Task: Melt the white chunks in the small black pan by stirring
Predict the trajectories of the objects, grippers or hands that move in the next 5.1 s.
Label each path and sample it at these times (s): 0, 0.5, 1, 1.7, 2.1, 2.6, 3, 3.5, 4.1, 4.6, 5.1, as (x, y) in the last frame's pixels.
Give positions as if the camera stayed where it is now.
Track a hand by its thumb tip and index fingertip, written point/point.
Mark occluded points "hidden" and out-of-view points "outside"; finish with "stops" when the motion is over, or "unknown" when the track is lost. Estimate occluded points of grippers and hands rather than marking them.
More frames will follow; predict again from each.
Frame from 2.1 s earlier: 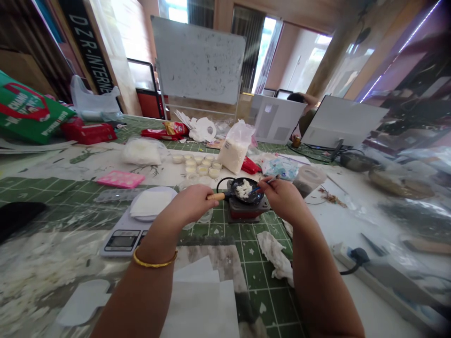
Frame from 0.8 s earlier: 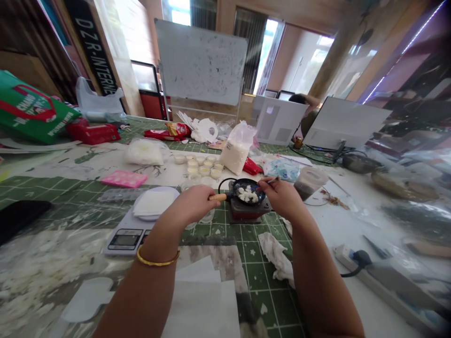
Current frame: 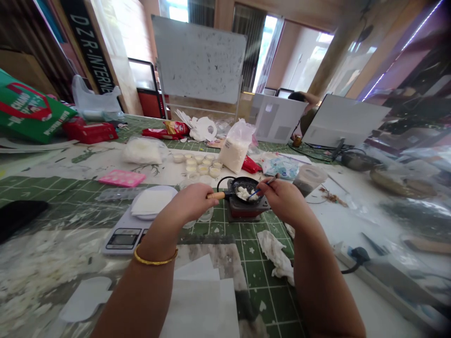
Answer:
thin blue metal stirring spoon: (263, 187) (271, 185) (271, 184) (263, 183) (268, 178) (265, 183) (268, 183) (269, 183) (274, 180) (270, 183) (270, 183)
right hand: (263, 184)/(261, 194) (268, 182)/(266, 191) (267, 180)/(263, 189) (260, 181)/(256, 190) (265, 176)/(259, 182) (262, 182)/(258, 189) (261, 182)/(257, 192) (266, 181)/(262, 190) (269, 178)/(265, 186) (270, 180)/(267, 189) (266, 180)/(262, 191)

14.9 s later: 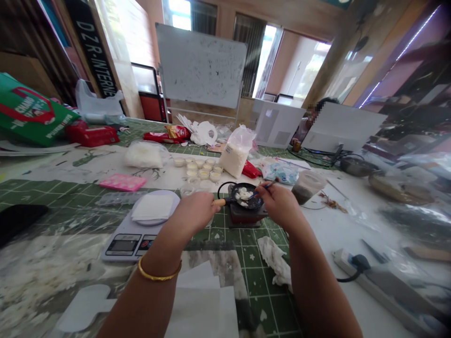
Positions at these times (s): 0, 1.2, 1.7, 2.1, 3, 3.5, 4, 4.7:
thin blue metal stirring spoon: (261, 191) (260, 188) (268, 186) (261, 186) (262, 192) (271, 186) stops

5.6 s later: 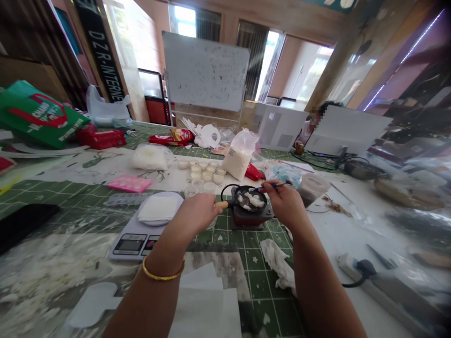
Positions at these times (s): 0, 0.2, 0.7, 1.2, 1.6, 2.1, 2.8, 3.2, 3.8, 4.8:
thin blue metal stirring spoon: (270, 186) (268, 189) (264, 194) (277, 188) (270, 192) (275, 190) (276, 189) (270, 191) (265, 192) (261, 196)
right hand: (264, 186)/(260, 189) (265, 188)/(261, 192) (265, 190)/(262, 198) (270, 186)/(266, 191) (268, 190)/(266, 197) (266, 189)/(262, 195) (269, 188)/(265, 194) (270, 190)/(267, 196) (266, 190)/(262, 198) (260, 193)/(257, 202)

